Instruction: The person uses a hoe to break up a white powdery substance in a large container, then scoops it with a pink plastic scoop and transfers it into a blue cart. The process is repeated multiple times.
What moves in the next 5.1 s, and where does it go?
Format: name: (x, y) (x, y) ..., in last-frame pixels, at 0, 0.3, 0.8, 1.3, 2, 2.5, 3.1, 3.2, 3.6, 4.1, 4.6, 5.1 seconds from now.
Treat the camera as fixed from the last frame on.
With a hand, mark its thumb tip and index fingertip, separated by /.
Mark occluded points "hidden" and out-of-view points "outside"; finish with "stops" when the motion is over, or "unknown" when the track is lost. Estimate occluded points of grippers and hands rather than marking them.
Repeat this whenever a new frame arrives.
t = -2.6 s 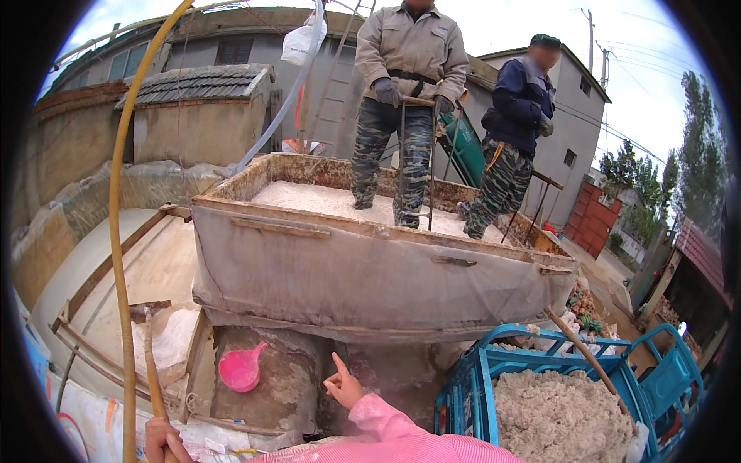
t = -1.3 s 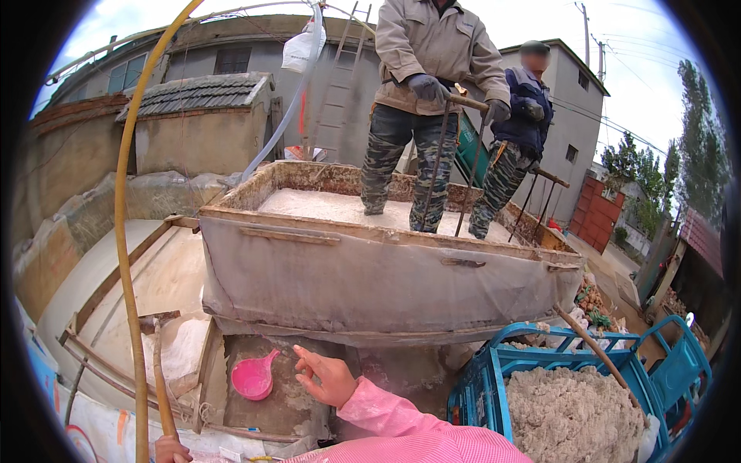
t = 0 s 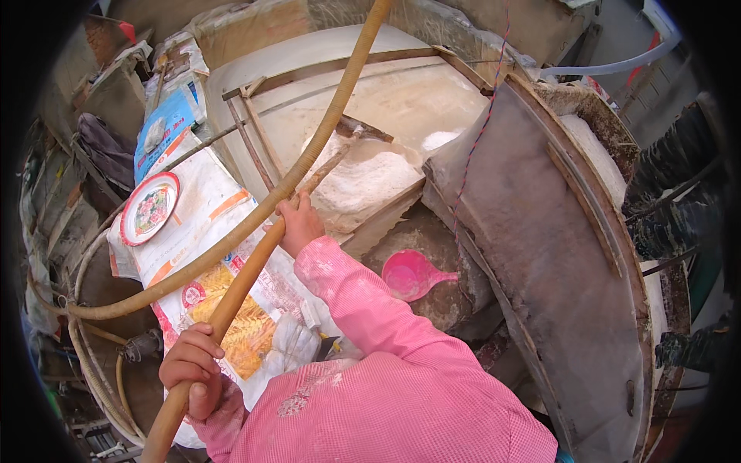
long wooden-handled hoe: (281, 225) (258, 261) (329, 179) (330, 177) (271, 221) (365, 159) (256, 234) (239, 245) (224, 262) (329, 204) (245, 260) (303, 201)
left hand: (204, 391)/(204, 379) (202, 455)/(198, 439) (299, 352)/(280, 341) (298, 291)/(287, 288) (182, 419)/(185, 411) (307, 232)/(295, 235) (121, 360)/(123, 360) (103, 379)/(106, 377) unknown
right hand: (269, 229)/(282, 213) (259, 263)/(263, 248) (320, 182)/(329, 169) (325, 179)/(325, 170) (278, 223)/(280, 210) (374, 166)/(374, 159) (273, 231)/(276, 223) (257, 243)/(260, 235) (216, 288)/(215, 278) (335, 196)/(334, 185) (251, 249)/(251, 240) (311, 196)/(315, 192)

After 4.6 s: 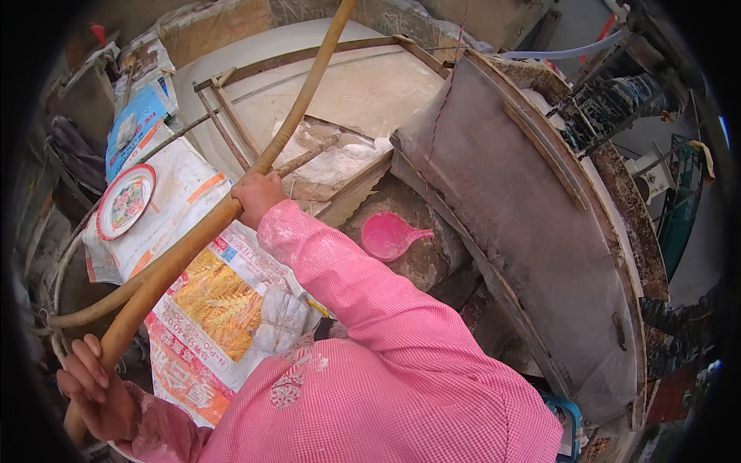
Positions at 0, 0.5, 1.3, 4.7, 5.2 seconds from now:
long wooden-handled hoe: (245, 201) (299, 147) (248, 231) (242, 223) (271, 195)
left hand: (82, 406)/(96, 407) (135, 303)/(148, 313) unknown
right hand: (241, 210)/(240, 201) (294, 160)/(298, 156) (211, 261)/(209, 256) (219, 261)/(213, 253) (243, 222)/(245, 213)

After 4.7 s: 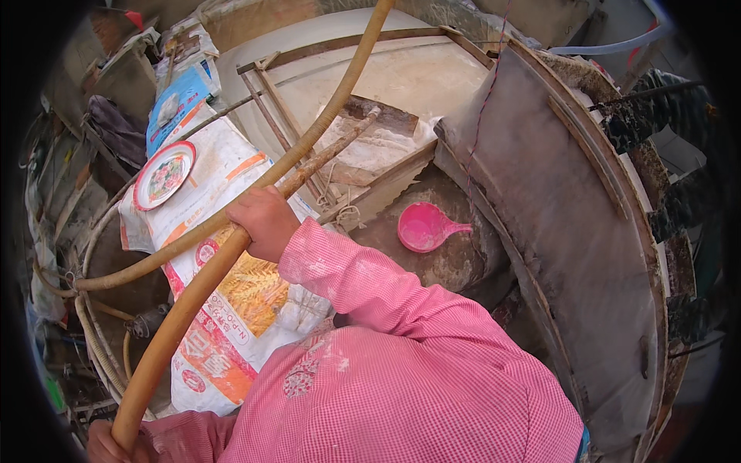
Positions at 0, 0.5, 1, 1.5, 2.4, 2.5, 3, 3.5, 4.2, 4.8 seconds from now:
long wooden-handled hoe: (273, 199) (301, 172) (315, 153) (326, 144) (423, 21) (444, 18) (428, 17) (421, 19) (431, 3) (406, 21)
right hand: (247, 235)/(241, 226) (275, 198)/(277, 190) (294, 173)/(298, 168) (310, 161)/(312, 154) (407, 13)/(416, 6) outside outside outside outside outside

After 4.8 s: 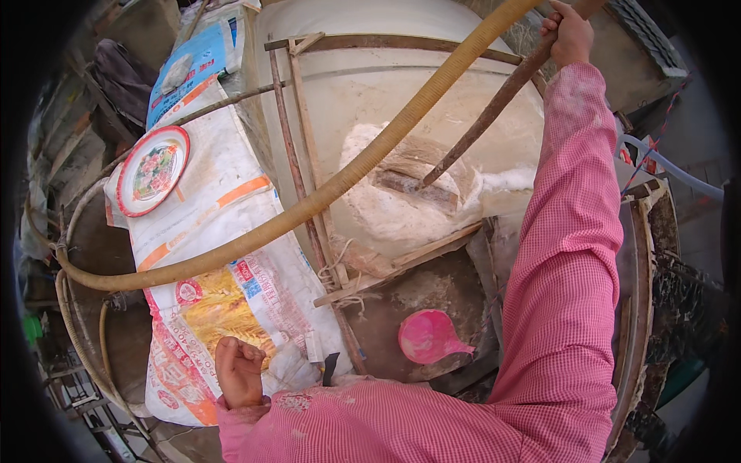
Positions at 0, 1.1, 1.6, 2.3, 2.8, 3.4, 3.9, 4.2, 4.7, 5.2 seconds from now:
long wooden-handled hoe: (518, 81) (542, 97) (586, 175) (562, 90) (501, 55) (280, 255) (325, 302) (348, 295) (359, 274) (394, 258)
left hand: (229, 341)/(233, 343) (218, 352)/(223, 353) (225, 363)/(229, 363) (227, 346)/(230, 346) (239, 335)/(243, 337) unknown
right hand: (557, 5)/(564, 15) (589, 27)/(597, 39) (664, 121)/(665, 133) (583, 50)/(589, 60) (502, 6)/(510, 11) (284, 253)/(284, 247) (313, 307)/(310, 297) (338, 298)/(334, 289) (343, 280)/(341, 263) (392, 255)/(397, 231)

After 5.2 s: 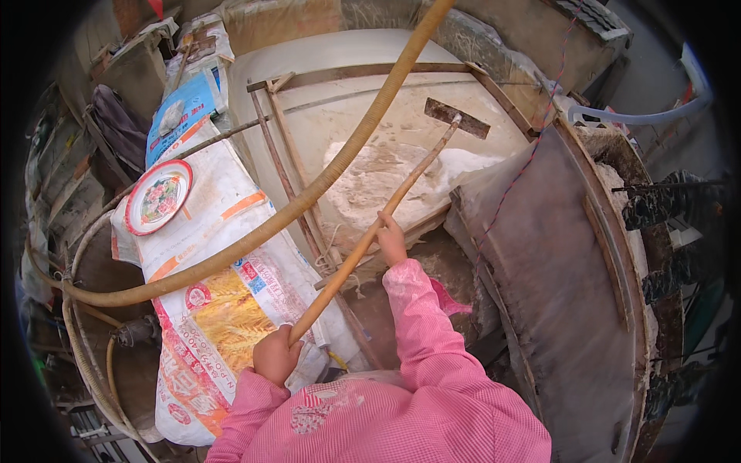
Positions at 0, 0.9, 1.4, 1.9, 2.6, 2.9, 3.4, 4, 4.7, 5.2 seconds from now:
long wooden-handled hoe: (376, 226) (288, 255) (293, 251) (342, 223) (264, 320) (297, 253) (342, 255) (307, 242) (307, 231) (295, 240)
pink plastic scoop: (445, 299) (445, 299) (445, 299) (445, 299) (445, 299) (445, 299) (445, 299) (445, 299) (421, 301) (423, 304)
left hand: (299, 345)/(289, 337) (150, 427)/(140, 404) (131, 439)/(121, 438) (235, 379)/(232, 353) unknown
right hand: (377, 233)/(377, 214) (288, 257)/(291, 249) (283, 264)/(282, 259) (348, 214)/(348, 210) (248, 349)/(247, 343) (288, 278)/(285, 273) (316, 284)/(319, 282) (315, 292)/(315, 274) (449, 310)/(453, 303) (433, 316)/(445, 303)

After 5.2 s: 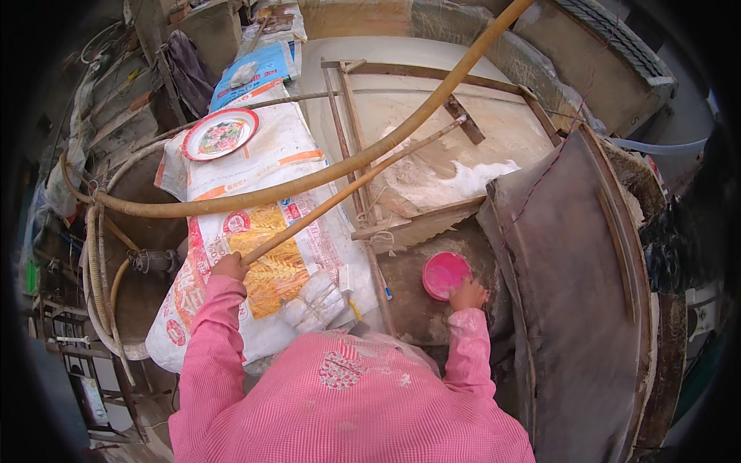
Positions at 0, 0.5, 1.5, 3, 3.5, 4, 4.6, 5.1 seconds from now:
long wooden-handled hoe: (343, 193) (356, 136) stops
pink plastic scoop: (446, 275) (444, 275) (458, 296) (464, 213) (473, 163) (438, 164) stops
left hand: (246, 265)/(236, 260) (278, 198)/(276, 209) (299, 151)/(304, 157) (304, 220)/(296, 205) (291, 236)/(281, 218) stops
right hand: (453, 291)/(465, 281) (440, 302)/(442, 293) (469, 311)/(491, 297) (462, 238)/(458, 241) (472, 178)/(475, 181) (447, 182)/(450, 180) (439, 186)/(439, 186) (441, 179)/(441, 183)

